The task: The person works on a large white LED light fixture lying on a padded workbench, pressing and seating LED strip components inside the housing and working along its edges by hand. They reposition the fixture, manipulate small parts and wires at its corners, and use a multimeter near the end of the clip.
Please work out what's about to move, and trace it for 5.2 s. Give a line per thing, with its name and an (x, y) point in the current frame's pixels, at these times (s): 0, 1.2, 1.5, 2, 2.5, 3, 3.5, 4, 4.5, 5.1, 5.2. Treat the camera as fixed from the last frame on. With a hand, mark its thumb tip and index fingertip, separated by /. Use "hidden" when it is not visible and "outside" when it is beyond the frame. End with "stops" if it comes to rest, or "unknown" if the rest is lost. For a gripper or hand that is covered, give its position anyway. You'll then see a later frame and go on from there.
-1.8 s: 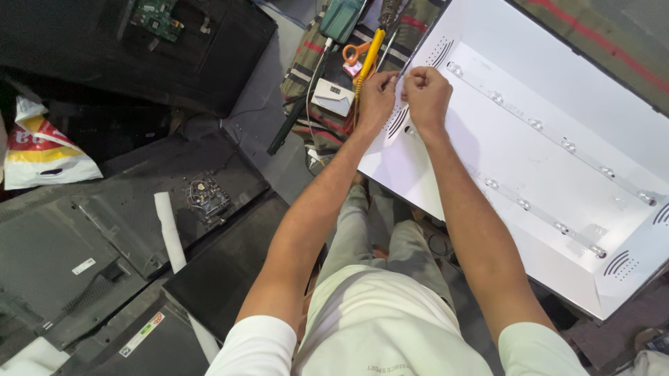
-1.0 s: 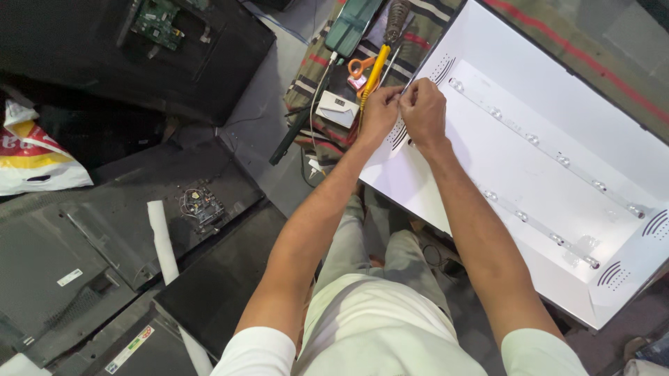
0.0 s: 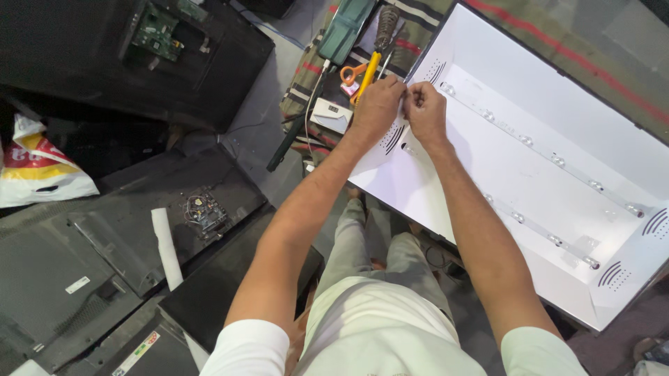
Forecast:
left hand: (399, 95)/(402, 93) (390, 91)/(392, 86) (382, 87)/(382, 85) (393, 94)/(390, 87) (397, 67)/(397, 66) (403, 57)/(398, 60) (394, 87)/(390, 87) (352, 144)/(347, 143) (362, 147)/(370, 144) (364, 154)/(372, 146) (364, 154)/(372, 146)
right hand: (405, 90)/(406, 94) (392, 94)/(394, 90) (402, 79)/(401, 83) (430, 91)/(423, 102) (431, 112)/(426, 137) (407, 176)/(402, 173) (438, 158)/(431, 154) (410, 157)/(404, 155) (389, 132)/(391, 138) stops

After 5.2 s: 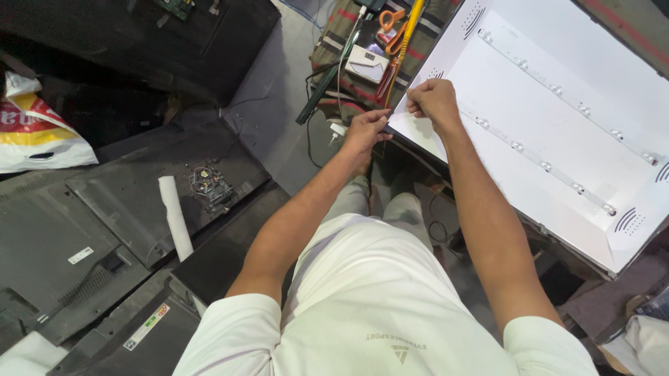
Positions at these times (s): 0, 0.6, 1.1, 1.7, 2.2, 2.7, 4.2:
small thin metal blade: hidden hidden hidden hidden (440, 90) (462, 65) (518, 61)
left hand: (388, 113)/(395, 106) (390, 113)/(396, 104) (389, 117)/(390, 105) (382, 108)/(380, 106) (431, 87)/(426, 104) (462, 52)/(461, 74) outside
right hand: (409, 91)/(412, 97) (397, 112)/(402, 117) (397, 114)/(399, 118) (400, 103)/(395, 104) (444, 86)/(437, 95) (467, 68)/(459, 65) (519, 61)/(520, 58)

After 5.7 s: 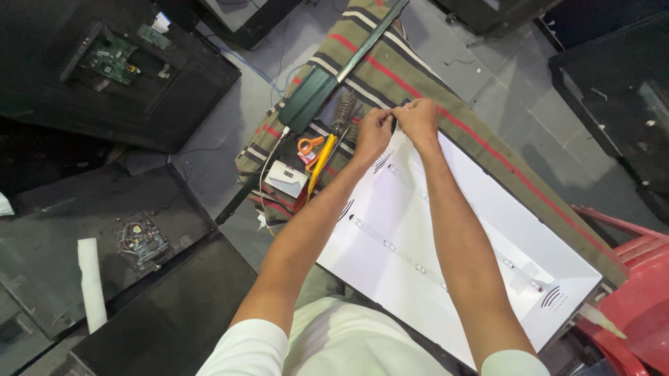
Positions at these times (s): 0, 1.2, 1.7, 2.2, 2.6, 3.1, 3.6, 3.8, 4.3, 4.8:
small thin metal blade: hidden (407, 107) (417, 110) (423, 109) (417, 145) (393, 208) (394, 219) (401, 224) (429, 235) (463, 274)
left hand: (392, 115)/(396, 109) (400, 113)/(406, 102) (399, 107)/(400, 104) (410, 83)/(410, 79) (400, 144)/(403, 150) (387, 199)/(384, 209) (391, 209)/(389, 227) (398, 217)/(395, 233) (427, 228)/(417, 238) (449, 263)/(448, 271)
right hand: (396, 108)/(402, 116) (405, 112)/(405, 112) (419, 110)/(416, 110) (421, 110)/(421, 110) (419, 147)/(417, 144) (394, 210)/(392, 199) (394, 222)/(393, 216) (404, 228)/(402, 223) (428, 239)/(429, 230) (465, 275)/(466, 268)

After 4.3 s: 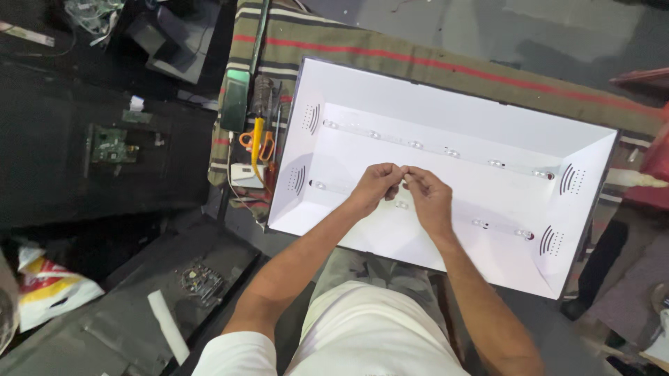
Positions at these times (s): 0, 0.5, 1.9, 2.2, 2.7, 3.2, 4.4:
small thin metal blade: (409, 173) (462, 197) (504, 239) (495, 236) (468, 254) (461, 259) (461, 257)
left hand: (404, 168)/(400, 182) (446, 193)/(448, 201) (415, 141)/(414, 139) (450, 104)/(446, 94) (439, 100)/(426, 90) (432, 93)/(425, 86) (428, 95)/(430, 92)
right hand: (408, 177)/(406, 168) (459, 196)/(459, 189) (501, 234)/(498, 234) (490, 231)/(487, 233) (461, 248)/(463, 250) (452, 253)/(453, 254) (453, 253)/(453, 252)

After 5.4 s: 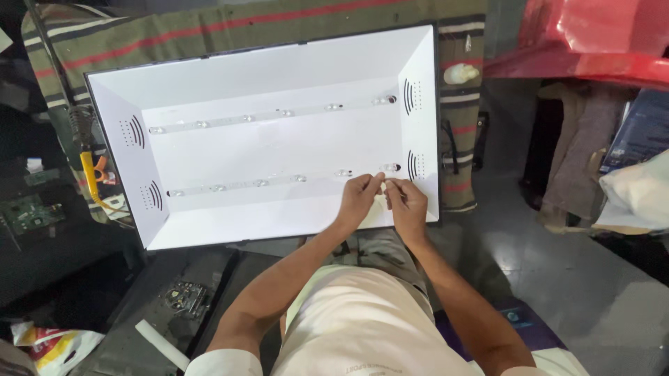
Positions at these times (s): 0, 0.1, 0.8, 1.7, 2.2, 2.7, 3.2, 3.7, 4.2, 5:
small thin metal blade: (389, 183) (391, 189) (408, 219) (427, 99) (415, 106) (416, 107) (412, 106) (412, 106) (412, 102) (419, 103)
left hand: (380, 174)/(379, 192) (384, 182)/(383, 202) (404, 213)/(402, 228) (416, 90)/(413, 90) (410, 92)/(406, 95) (411, 89)/(404, 92) (405, 92)/(406, 82) (402, 96)/(405, 89) (403, 82)/(400, 80) (406, 80)/(405, 78)
right hand: (388, 183)/(385, 182) (388, 194)/(385, 188) (414, 218)/(414, 219) (428, 102)/(426, 100) (413, 111)/(412, 105) (413, 111)/(412, 105) (410, 108)/(410, 103) (410, 108)/(409, 104) (409, 107)/(409, 104) (416, 108)/(423, 102)

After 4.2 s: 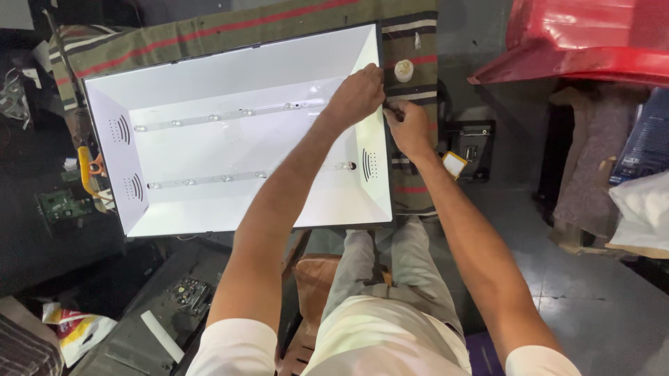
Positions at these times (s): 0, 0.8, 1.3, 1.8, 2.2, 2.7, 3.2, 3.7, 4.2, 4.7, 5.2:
small thin metal blade: (389, 106) (394, 106) (389, 84) (392, 82) (395, 85) (401, 116) (397, 160) (416, 158) (403, 133) (399, 124) (401, 124)
left hand: (379, 86)/(376, 84) (380, 83)/(380, 81) (382, 85)/(380, 83) (389, 91)/(393, 80) (389, 87)/(392, 81) (384, 116)/(382, 118) (391, 168)/(388, 166) (379, 139)/(382, 132) (380, 101)/(383, 97) (376, 115)/(387, 109) (380, 158)/(393, 151)
right hand: (386, 110)/(387, 108) (390, 111)/(399, 105) (387, 92)/(389, 81) (393, 89)/(395, 84) (395, 92)/(399, 82) (404, 120)/(403, 113) (398, 163)/(397, 161) (419, 157)/(416, 162) (405, 135)/(400, 131) (397, 127)/(397, 128) (400, 123)/(399, 125)

